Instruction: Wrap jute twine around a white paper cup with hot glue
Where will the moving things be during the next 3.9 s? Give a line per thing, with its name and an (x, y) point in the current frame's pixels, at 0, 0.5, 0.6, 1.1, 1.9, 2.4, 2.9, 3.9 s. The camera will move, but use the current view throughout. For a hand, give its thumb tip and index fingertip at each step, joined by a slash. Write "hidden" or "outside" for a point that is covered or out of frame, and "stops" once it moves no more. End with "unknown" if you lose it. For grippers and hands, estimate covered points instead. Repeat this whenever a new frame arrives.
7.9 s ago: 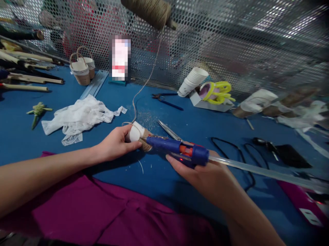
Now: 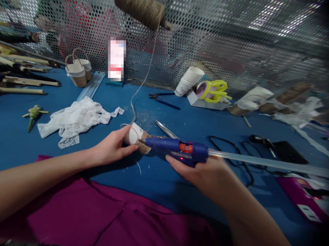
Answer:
white paper cup partly wrapped in twine: (139, 138) (140, 138) (140, 138) (140, 139) (142, 140) (141, 141) (145, 147) (147, 147)
blue hot glue gun: (179, 149) (180, 140) (179, 139) (188, 115) (177, 122) stops
strand of jute twine: (133, 98) (133, 98) (133, 98) (133, 98) (133, 96) (132, 92) (140, 92) (140, 92)
left hand: (139, 146)/(139, 137) (139, 146)/(138, 139) (139, 147)/(138, 138) (138, 147)/(136, 137) (138, 149)/(138, 141) (140, 149)/(140, 140) (144, 155)/(145, 144) (144, 156)/(142, 147)
right hand: (187, 159)/(164, 158) (172, 144)/(173, 153) (168, 143)/(176, 155) (181, 122)/(183, 129) (133, 119)/(133, 125) (139, 117)/(141, 121) (155, 124)/(156, 123) (151, 129)/(151, 130)

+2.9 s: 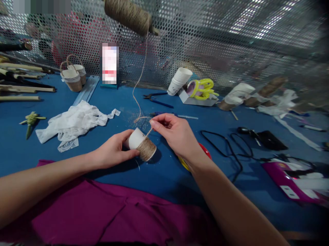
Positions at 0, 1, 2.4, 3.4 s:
white paper cup partly wrapped in twine: (142, 145) (143, 144) (136, 143) (136, 143)
right hand: (150, 122)/(150, 122) (146, 127)/(147, 129) (142, 132)/(142, 136) (142, 132)/(143, 136)

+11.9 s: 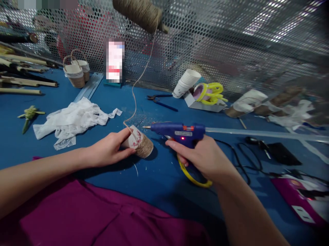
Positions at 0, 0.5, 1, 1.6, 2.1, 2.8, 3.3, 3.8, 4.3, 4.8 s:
white paper cup partly wrapped in twine: (139, 141) (141, 145) (142, 148) (144, 155) (146, 155) (148, 156) (141, 153) (140, 154) stops
blue hot glue gun: (180, 132) (179, 120) (181, 127) stops
strand of jute twine: (133, 90) (133, 90) (133, 90) (140, 92) (147, 90) (154, 92) (151, 93) (149, 93) stops
left hand: (135, 150)/(137, 139) (136, 152)/(138, 143) (138, 156)/(140, 147) (140, 161)/(141, 152) (141, 161)/(144, 149) (139, 164)/(144, 152) (145, 164)/(140, 152) (144, 165)/(139, 155) (143, 163)/(139, 155) (141, 160)/(141, 158)
right hand: (167, 142)/(177, 151) (177, 122)/(179, 131) (163, 127)/(166, 125) (153, 135)/(156, 138) (156, 134)/(158, 138) (153, 137)/(154, 145) (150, 141)/(152, 145) (148, 141)/(149, 145) (148, 141)/(148, 146) (144, 146)/(145, 148)

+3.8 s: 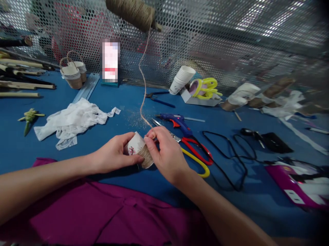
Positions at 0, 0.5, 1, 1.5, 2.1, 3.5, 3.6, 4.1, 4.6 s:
white paper cup partly wrapped in twine: (140, 150) (140, 148) (138, 150) (139, 140) (138, 139) (136, 136) stops
blue hot glue gun: (177, 122) (177, 122) (177, 122) (177, 122) (174, 119) (173, 134) (173, 135) (170, 140) (174, 137)
strand of jute twine: (145, 90) (146, 91) (145, 90) (137, 88) stops
left hand: (144, 159)/(139, 151) (144, 158)/(139, 151) (142, 155)/(142, 153) (138, 145)/(141, 143) (137, 144)/(138, 144) (134, 141)/(137, 139) (134, 141)/(137, 139) (133, 142)/(139, 137) (134, 143)/(139, 137)
right hand: (147, 137)/(148, 140) (147, 137)/(148, 141) (144, 141)/(144, 144) (176, 119)/(180, 115) (180, 126)/(180, 121) (167, 143)/(170, 153) (167, 144)/(172, 155) (177, 148)/(162, 150) (180, 147)/(163, 149)

